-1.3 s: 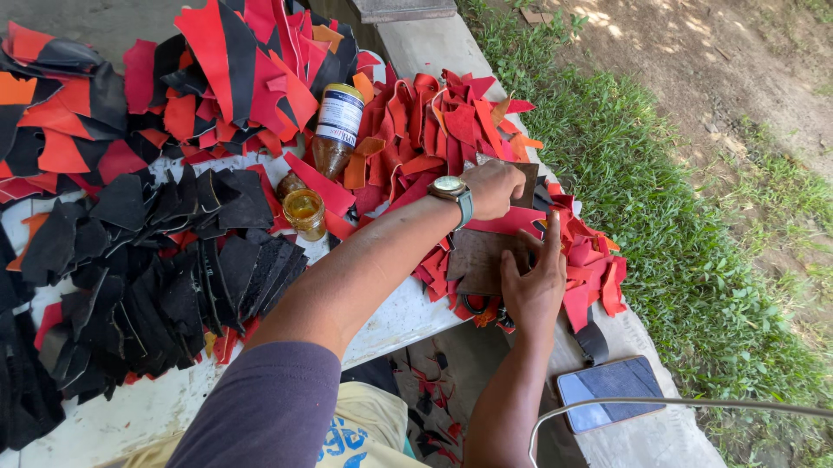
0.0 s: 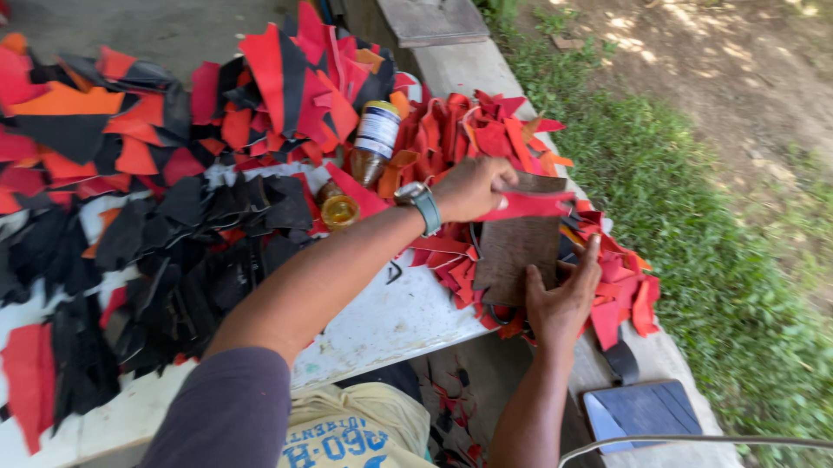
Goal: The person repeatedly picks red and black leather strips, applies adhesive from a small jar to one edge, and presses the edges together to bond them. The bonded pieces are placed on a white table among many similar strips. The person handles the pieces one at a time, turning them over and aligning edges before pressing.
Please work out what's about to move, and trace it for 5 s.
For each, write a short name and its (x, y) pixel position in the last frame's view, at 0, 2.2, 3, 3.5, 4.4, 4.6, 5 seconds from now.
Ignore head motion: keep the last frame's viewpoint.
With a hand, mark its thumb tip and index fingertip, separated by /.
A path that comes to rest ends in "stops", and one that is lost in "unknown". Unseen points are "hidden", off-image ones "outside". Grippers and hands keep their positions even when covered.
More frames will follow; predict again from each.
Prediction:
red leather strip: (523, 205) outside stops
tapered red leather strip: (355, 192) (355, 192) (363, 176) (310, 290) (264, 315) (274, 334) (274, 354)
right hand: (530, 270)/(599, 234) (434, 234)/(415, 183) (392, 195)/(396, 142) (335, 272)/(321, 182) (314, 326)/(315, 265) (324, 342)/(308, 280) (304, 341)/(297, 279)

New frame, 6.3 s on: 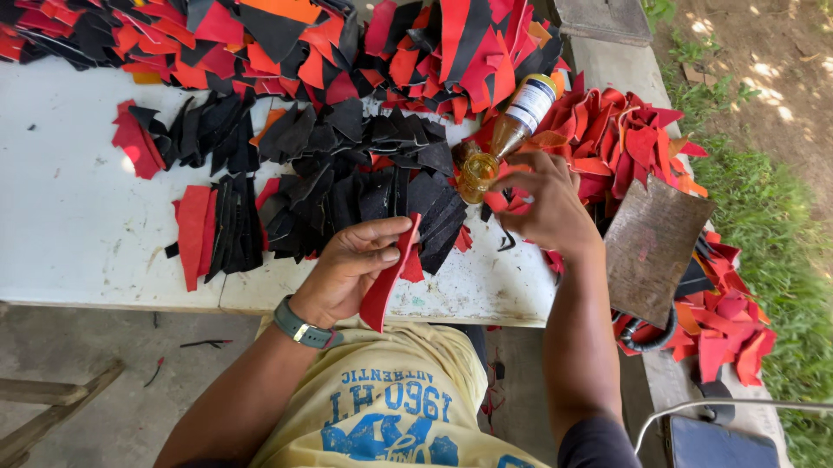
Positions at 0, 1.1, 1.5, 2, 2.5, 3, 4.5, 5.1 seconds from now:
tapered red leather strip: (389, 276) (408, 268) (405, 269) (404, 271) (401, 268) (383, 256) (398, 214) (411, 231)
left hand: (394, 255)/(406, 222) (411, 247)/(427, 216) (410, 246)/(425, 216) (412, 248)/(426, 218) (407, 244)/(418, 221) (373, 281)/(381, 240) (391, 242)/(393, 194) (397, 261)/(407, 211)
right hand: (501, 227)/(494, 190) (445, 295)/(431, 257) (444, 293)/(433, 258) (450, 269)/(442, 228) (476, 252)/(475, 226) (487, 208)/(480, 179) (430, 301)/(414, 268) (436, 275)/(425, 238)

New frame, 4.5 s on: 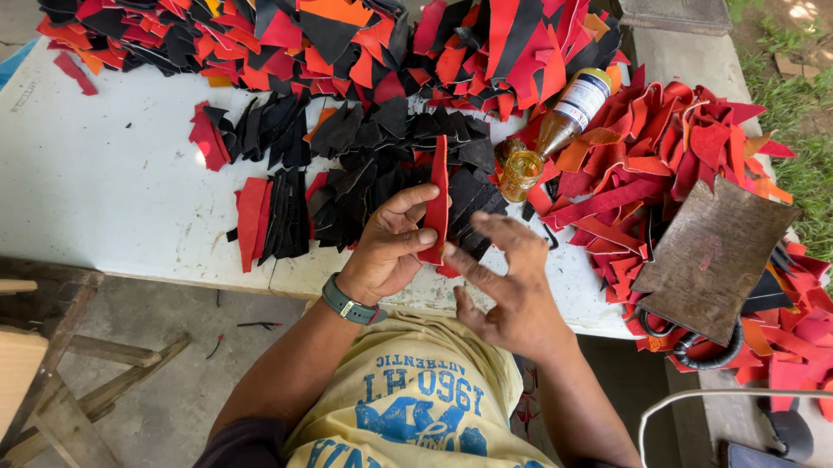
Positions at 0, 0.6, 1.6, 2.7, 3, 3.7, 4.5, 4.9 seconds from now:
tapered red leather strip: (436, 208) (449, 224) (442, 241) (241, 222) stops
long orange-red leather strip: hidden hidden hidden hidden hidden (568, 193) (407, 232) (420, 229)
left hand: (428, 235)/(432, 188) (433, 254)/(446, 205) (434, 248)/(438, 213) (217, 216)/(211, 206) (246, 204)/(234, 195) (456, 220)/(452, 188) (416, 239)/(420, 229) (426, 231)/(416, 184)
right hand: (464, 295)/(449, 260) (471, 270)/(461, 231) (492, 262)/(494, 201) (658, 223)/(703, 177) (594, 233)/(634, 164) (580, 216)/(630, 160) (544, 201)/(524, 171) (543, 219)/(558, 164)

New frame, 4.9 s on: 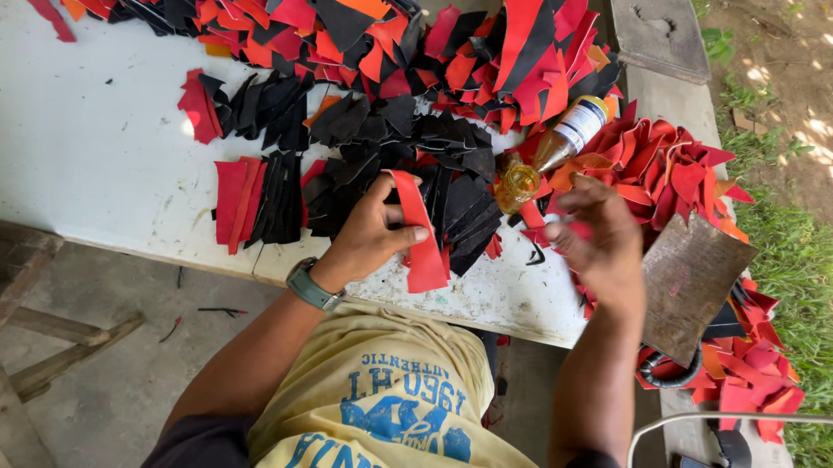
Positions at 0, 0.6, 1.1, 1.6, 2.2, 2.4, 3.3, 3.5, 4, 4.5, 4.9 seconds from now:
long orange-red leather strip: (418, 231) (424, 231) (398, 278) (397, 278) (403, 280) (410, 280) (399, 264) (423, 265) (429, 268) (441, 251) (444, 237)
left hand: (425, 233)/(418, 186) (419, 197)/(418, 182) (432, 230)/(442, 206) (432, 231)/(443, 211) (429, 230)/(441, 213) (431, 235)/(442, 212) (398, 248)/(415, 206) (422, 245)/(440, 204) (433, 243)/(453, 205) (438, 237)/(445, 206) (427, 249)/(441, 215)
right hand: (538, 235)/(558, 185) (438, 290)/(474, 234) (471, 286)/(468, 229) (455, 287)/(460, 240) (439, 287)/(451, 241) (466, 278)/(481, 239) (538, 242)/(538, 207) (489, 308)/(494, 231) (465, 308)/(462, 243) (445, 301)/(485, 231) (450, 313)/(472, 259)

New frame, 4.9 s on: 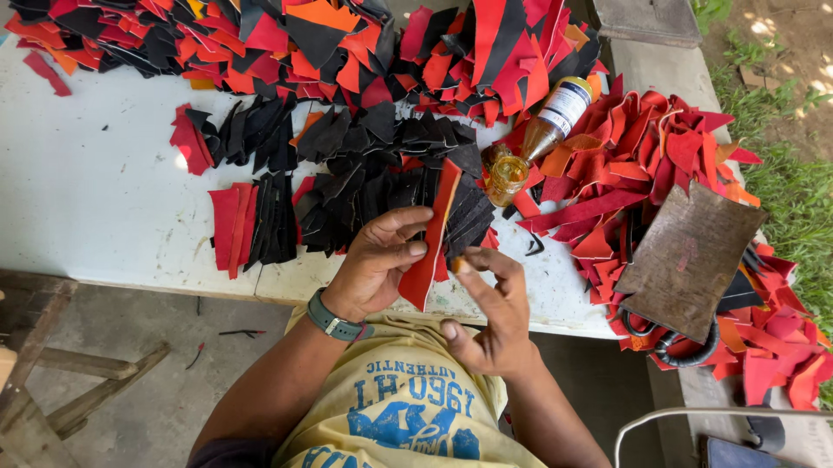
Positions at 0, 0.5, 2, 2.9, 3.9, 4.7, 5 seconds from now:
long orange-red leather strip: (435, 237) (434, 243) (426, 218) (430, 218) (428, 212) (426, 215) (426, 221)
right hand: (447, 313)/(460, 256) (454, 282)/(461, 232) (435, 310)/(438, 256) (463, 308)/(444, 269) (461, 313)/(448, 284) (443, 313)/(435, 280) (437, 313)/(426, 282)

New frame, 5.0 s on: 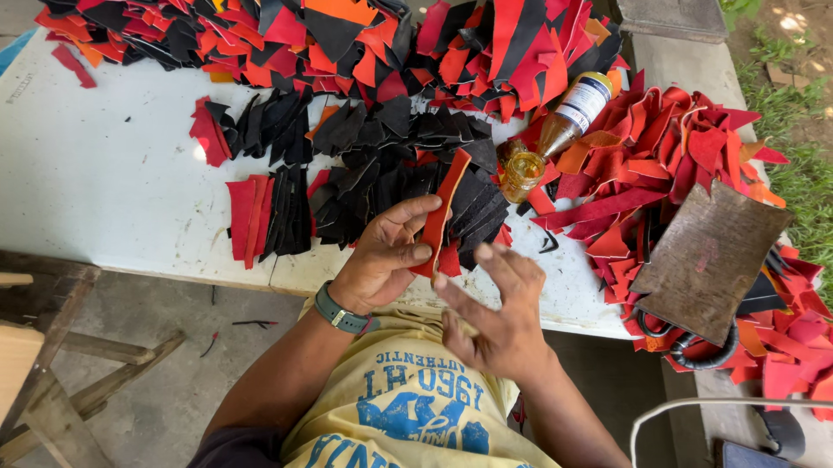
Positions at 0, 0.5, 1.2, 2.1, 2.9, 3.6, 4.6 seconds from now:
long orange-red leather strip: (440, 214) (446, 228) (419, 229) (298, 180) (207, 201) (234, 219) (234, 219)
left hand: (424, 251)/(437, 202) (424, 265)/(443, 214) (417, 239)/(415, 209) (316, 193)/(304, 181) (214, 214)/(222, 202) unknown
right hand: (449, 307)/(439, 275) (463, 276)/(454, 241) (483, 279)/(503, 228) (482, 264)/(510, 224) (485, 273)/(500, 237) (641, 238)/(690, 214) (720, 195)/(786, 171)

